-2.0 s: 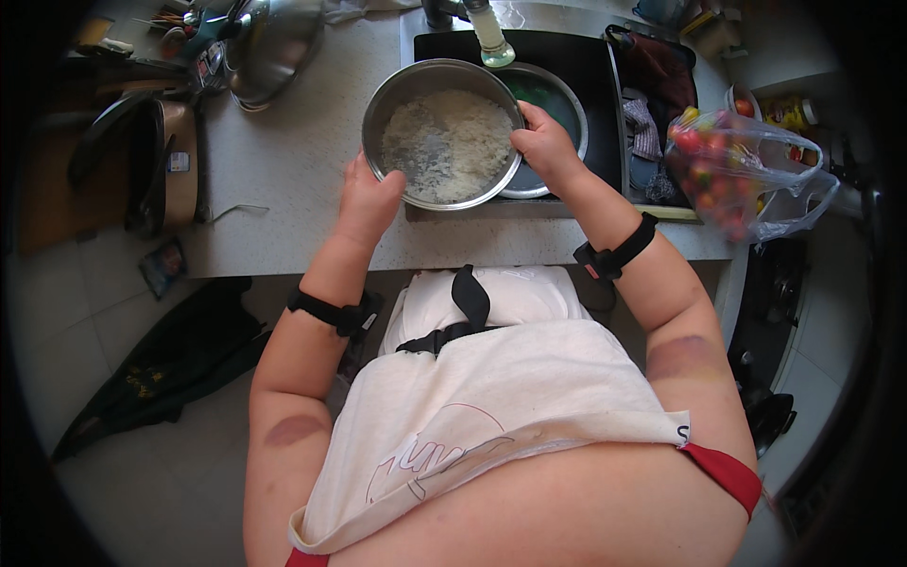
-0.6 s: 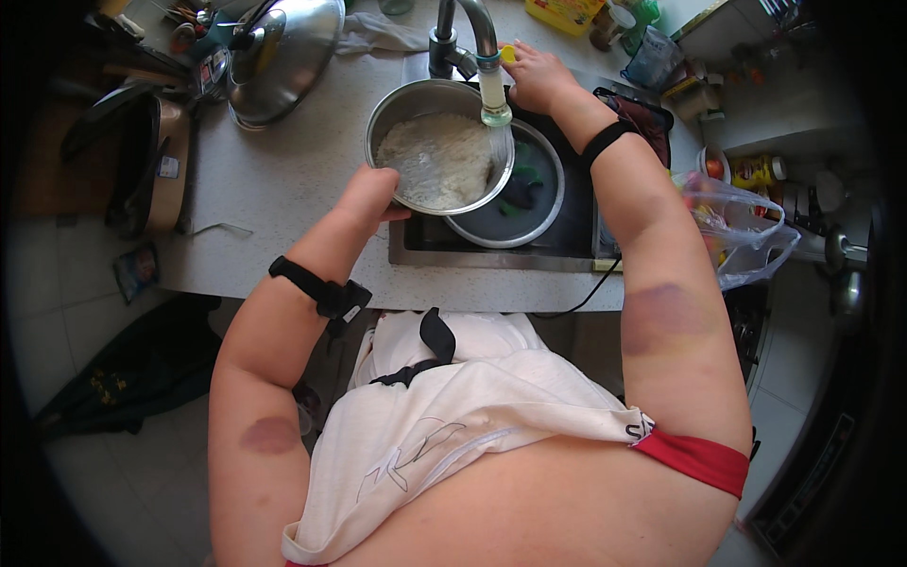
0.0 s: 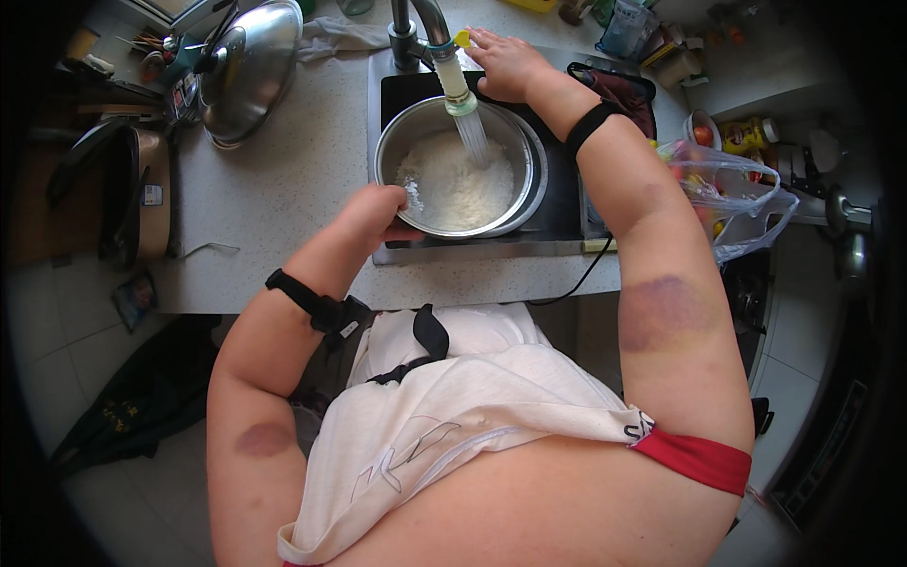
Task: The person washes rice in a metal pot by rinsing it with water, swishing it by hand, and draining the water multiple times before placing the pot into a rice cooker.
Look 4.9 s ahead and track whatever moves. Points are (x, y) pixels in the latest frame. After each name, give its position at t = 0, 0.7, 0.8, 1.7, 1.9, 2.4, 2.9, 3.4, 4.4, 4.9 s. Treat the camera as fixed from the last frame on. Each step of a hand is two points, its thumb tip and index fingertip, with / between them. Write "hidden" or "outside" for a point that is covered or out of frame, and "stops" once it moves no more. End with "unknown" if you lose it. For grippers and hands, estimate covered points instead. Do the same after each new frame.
metal rice pot: (453, 166) (448, 161) (450, 167) (470, 163) (457, 157) (455, 173) (460, 168) (459, 166) (490, 167) (476, 158)
left hand: (403, 200)/(411, 201) (405, 192)/(409, 181) (406, 199)/(411, 191) (426, 199)/(431, 186) (412, 190)/(417, 180) (409, 213)/(415, 202) (415, 200)/(420, 189) (416, 199)/(421, 192) (447, 199)/(453, 197) (435, 187)/(440, 177)
right hand: (488, 77)/(470, 45) (484, 72)/(472, 52) (484, 72)/(472, 52) (475, 68)/(468, 47) (461, 54)/(465, 39) (463, 30)/(461, 35) (498, 68)/(508, 42) (473, 50)/(459, 21) (478, 70)/(460, 36) (466, 68)/(462, 42)

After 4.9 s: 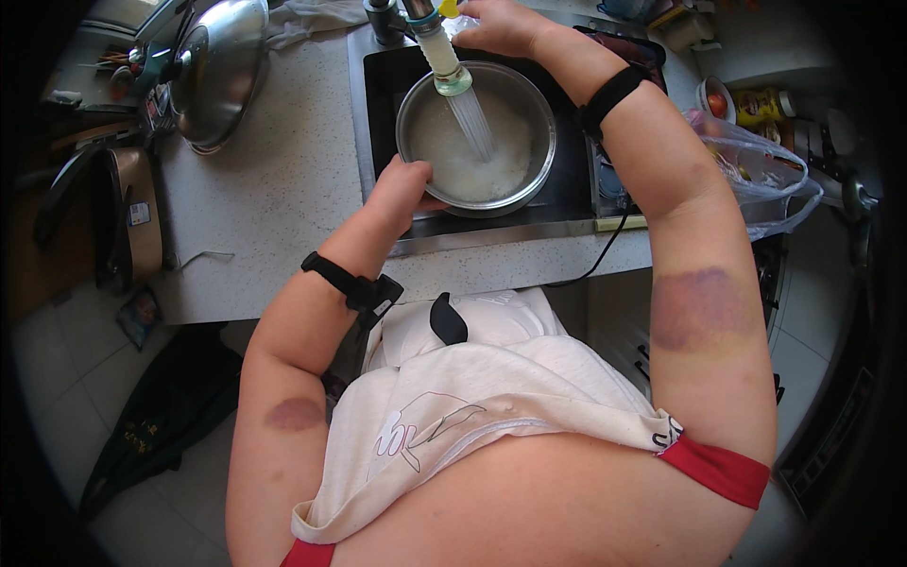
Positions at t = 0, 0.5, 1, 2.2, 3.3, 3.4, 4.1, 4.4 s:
metal rice pot: (476, 136) (474, 154) (457, 165) (331, 225) (341, 208) stops
left hand: (434, 172)/(438, 158) (427, 190)/(431, 185) (406, 212)/(413, 200) (298, 271)/(308, 260) (297, 249)/(308, 233) (298, 248)/(308, 234) (298, 249)/(310, 237) (295, 251)/(308, 241)
right hand: (458, 38)/(451, 9) outside outside (401, 190)/(393, 166) (371, 265)/(378, 255) (356, 270)/(362, 261) (350, 277)/(351, 261) (356, 226)/(354, 201)

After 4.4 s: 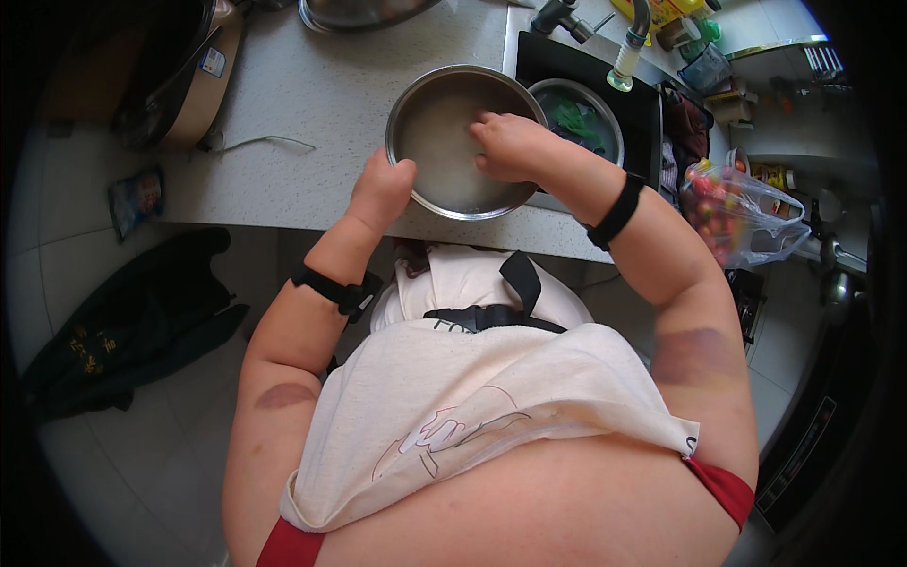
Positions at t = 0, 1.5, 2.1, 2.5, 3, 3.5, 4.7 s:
metal rice pot: (466, 142) (465, 141) (466, 141) (466, 141) (467, 143) (469, 143) (492, 137)
left hand: (406, 163)/(413, 163) (405, 164)/(413, 163) (405, 164)/(413, 163) (405, 166)/(410, 163) (413, 166)/(422, 151) (419, 171)/(424, 156) (438, 152)/(449, 137)
right hand: (482, 160)/(479, 140) (462, 198)/(463, 182) (470, 151)/(460, 133) (472, 194)/(466, 183) (565, 144)/(563, 135) (546, 159)/(552, 164) (557, 155)/(560, 169)

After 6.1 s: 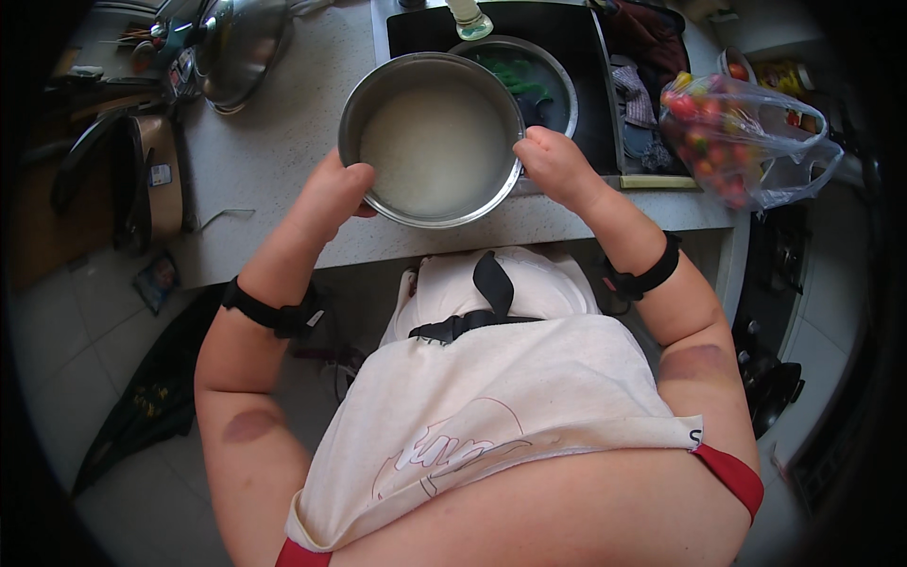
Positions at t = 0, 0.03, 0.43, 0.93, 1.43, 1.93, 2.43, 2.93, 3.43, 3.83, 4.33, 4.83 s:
metal rice pot: (432, 140) (432, 140) (436, 133) (482, 96) (485, 86) (477, 84) (468, 106) (341, 173) (260, 188) (245, 184) stops
left hand: (376, 173)/(384, 154) (376, 172)/(385, 153) (372, 160)/(383, 143) (428, 136)/(433, 136) (440, 125)/(447, 111) (435, 129)/(444, 118) (422, 151)/(429, 140) (327, 231)/(337, 222) (263, 226)/(277, 217) (245, 220)/(255, 207) (225, 242)/(245, 230) (217, 252)/(227, 239)
right hand: (522, 145)/(525, 158) (522, 145)/(525, 159) (518, 142)/(523, 158) (549, 22)/(550, 14) outside outside (520, 9)/(526, 3) (505, 106)/(511, 124) (446, 117)/(449, 94) (353, 15)/outside outside outside

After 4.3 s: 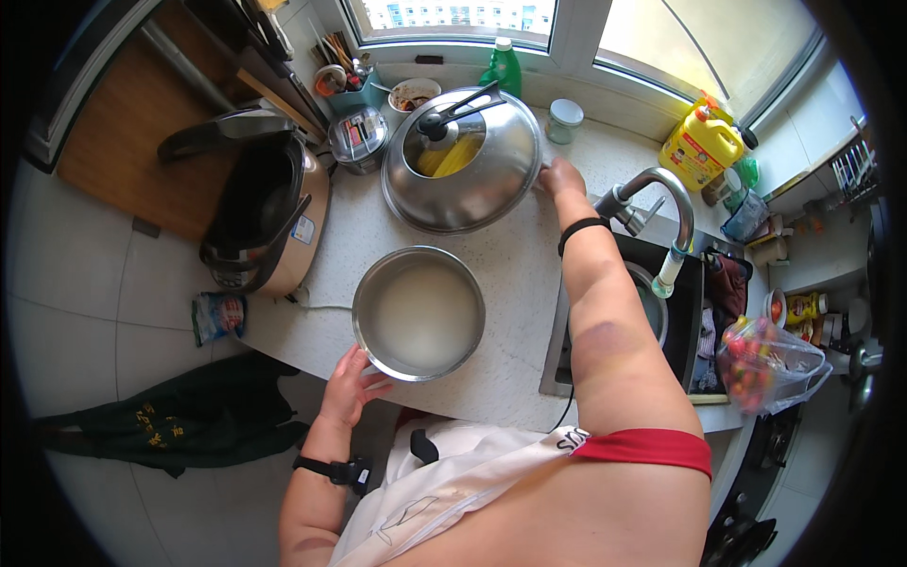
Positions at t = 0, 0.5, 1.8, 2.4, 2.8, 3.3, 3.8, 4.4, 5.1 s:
metal rice pot: (418, 312) (418, 312) (418, 312) (418, 312) (418, 312) (418, 312) (426, 307) (404, 349) (367, 408)
white cloth: (547, 167) (621, 117) (579, 469) (582, 554) (566, 486) (543, 469) (456, 408) (470, 383) (426, 301)
left hand: (359, 349)/(373, 344) (337, 351)/(341, 338) (589, 462)/(596, 461) (580, 520)/(601, 511) (547, 478)/(560, 454) (435, 436)/(443, 408) (398, 333)/(409, 330) (362, 371)/(374, 367) (291, 431)/(314, 424)
right hand: (543, 174)/(550, 168) (638, 113)/(630, 113) (599, 465)/(596, 450) (592, 533)/(574, 498) (583, 470)/(566, 458) (574, 446)/(565, 428) (474, 391)/(489, 378) (473, 369)/(487, 352) (397, 264)/(375, 262)

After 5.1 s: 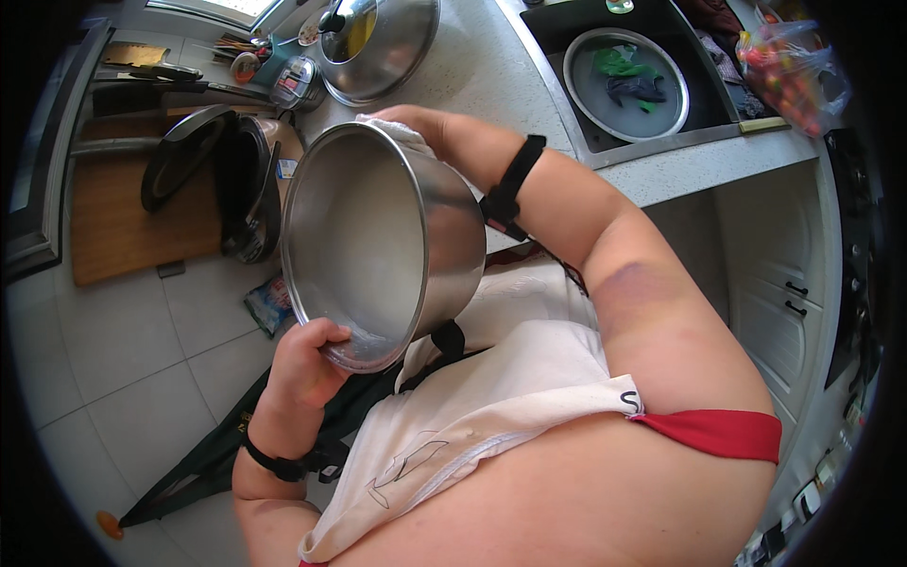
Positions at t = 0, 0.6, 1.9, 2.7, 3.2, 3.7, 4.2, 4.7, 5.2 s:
metal rice pot: (376, 244) (343, 235) (303, 269) (318, 276) (331, 254) (347, 243) (362, 230) (384, 224) (384, 226)
white cloth: (397, 133) hidden (384, 290) (454, 111) (525, 97) (445, 197) (565, 155) (704, 133) (660, 154)
left hand: (334, 326)/(360, 311) (322, 314)/(336, 292) (328, 326)/(333, 309) (339, 329)/(344, 312) (346, 307)/(352, 295) (355, 295)/(364, 283) (367, 282)/(374, 270) (387, 275)/(394, 264) (377, 268)/(398, 267)
right hand: (356, 124)/(339, 137) (348, 252)/(330, 261) (381, 246)/(357, 271) (446, 120)/(439, 93) (515, 123)/(515, 94) (453, 238)/(443, 207) (556, 203)/(555, 169) (688, 151)/(696, 124) (640, 192)/(645, 163)

